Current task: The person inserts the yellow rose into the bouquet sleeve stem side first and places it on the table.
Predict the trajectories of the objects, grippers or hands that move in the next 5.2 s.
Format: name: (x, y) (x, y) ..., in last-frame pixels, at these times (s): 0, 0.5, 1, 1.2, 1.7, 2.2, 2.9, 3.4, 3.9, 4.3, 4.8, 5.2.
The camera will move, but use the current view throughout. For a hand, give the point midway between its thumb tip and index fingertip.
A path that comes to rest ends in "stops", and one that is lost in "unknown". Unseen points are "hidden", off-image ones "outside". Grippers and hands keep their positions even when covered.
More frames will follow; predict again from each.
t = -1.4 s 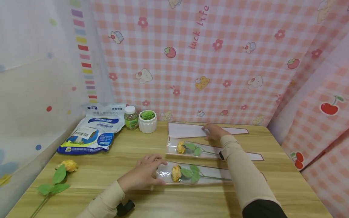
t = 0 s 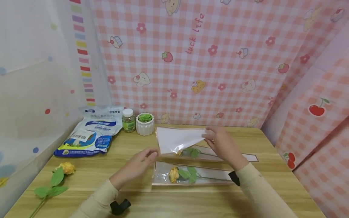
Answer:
white and clear bouquet sleeve: (194, 137) (195, 181) (194, 200) (216, 200) (210, 196) (215, 196) (185, 191) (185, 189) (188, 190) (191, 189) stops
left hand: (158, 151) (160, 166) (165, 178) (167, 180) (166, 182) (165, 179) (160, 170) (162, 168) (157, 167) (154, 155) (176, 145) (175, 139)
right hand: (201, 137) (204, 178) (186, 196) (176, 201) (175, 198) (176, 194) (185, 192) (187, 191) (191, 190) (192, 189) (194, 189) (196, 188)

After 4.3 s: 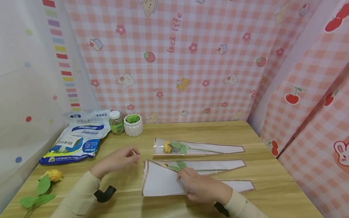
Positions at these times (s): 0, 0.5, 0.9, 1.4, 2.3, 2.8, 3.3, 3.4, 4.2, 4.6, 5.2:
white and clear bouquet sleeve: (179, 183) (179, 184) (181, 184) (180, 185) (179, 187) (177, 194) (182, 190) (181, 189) (183, 181) (175, 183) (200, 187)
wrapped yellow rose: (192, 148) (192, 148) (193, 144) (179, 131) (179, 126) stops
wrapped yellow rose: (192, 165) (192, 165) (192, 165) (192, 165) (192, 165) (190, 167) (176, 144) (175, 141) stops
left hand: (142, 154) (164, 143) (164, 137) (150, 130) (160, 149) (166, 165) (156, 144) (155, 142) (153, 174) (153, 177) (153, 177)
right hand: (181, 183) (183, 184) (184, 183) (184, 184) (182, 186) (180, 189) (183, 185) (183, 185) (183, 178) (174, 183) (164, 185)

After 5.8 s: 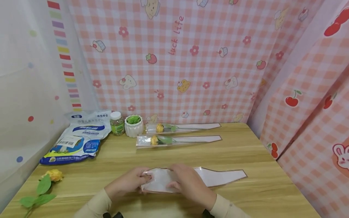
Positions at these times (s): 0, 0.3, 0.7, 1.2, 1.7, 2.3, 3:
white and clear bouquet sleeve: (194, 176) (176, 188) (190, 182) (173, 190) (174, 182) (174, 179) (173, 178)
left hand: (154, 176) (155, 170) (157, 174) (150, 169) (149, 166) stops
right hand: (165, 175) (164, 177) (162, 182) (164, 188) (168, 179) stops

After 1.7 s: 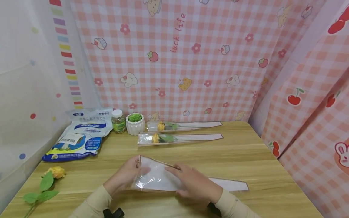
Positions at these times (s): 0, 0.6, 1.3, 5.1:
white and clear bouquet sleeve: (176, 180) (176, 176) (175, 176) (176, 172)
right hand: (169, 177) (169, 174) (170, 176) (174, 171)

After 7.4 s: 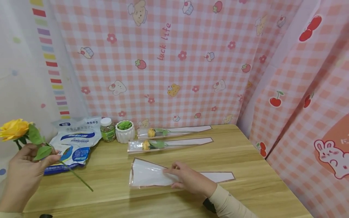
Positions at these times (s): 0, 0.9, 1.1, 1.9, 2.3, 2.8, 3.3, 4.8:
white and clear bouquet sleeve: (168, 177) (167, 177) (166, 178) (167, 177) (167, 176) (167, 176) (166, 177) (156, 175)
yellow rose with stem: (46, 150) (75, 142) (81, 141) (89, 139) (79, 137) (83, 139) (98, 144) (114, 156)
left hand: (61, 148) (90, 141) (96, 141) (103, 139) (94, 137) (98, 139) (110, 144) (128, 154)
right hand: (166, 176) (166, 177) (165, 177) (165, 176) (166, 175) (165, 176) (164, 176) (154, 174)

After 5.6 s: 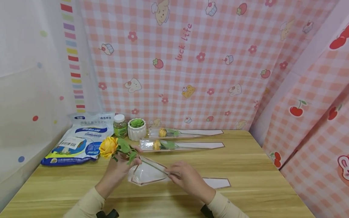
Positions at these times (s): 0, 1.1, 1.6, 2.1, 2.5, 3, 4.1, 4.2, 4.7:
white and clear bouquet sleeve: (169, 176) (174, 176) (177, 177) (185, 171) (186, 170) (187, 173) (188, 173) (188, 172) (189, 177)
yellow rose with stem: (132, 156) (136, 159) (140, 162) (146, 160) (145, 162) (152, 166) (158, 167) (158, 167) (162, 172)
left hand: (143, 152) (148, 156) (150, 158) (135, 158) (130, 159) (137, 162) (140, 158) (141, 158) (146, 165)
right hand: (166, 170) (164, 170) (166, 172) (172, 165) (172, 165) (167, 167) (158, 163) (158, 164) (156, 165)

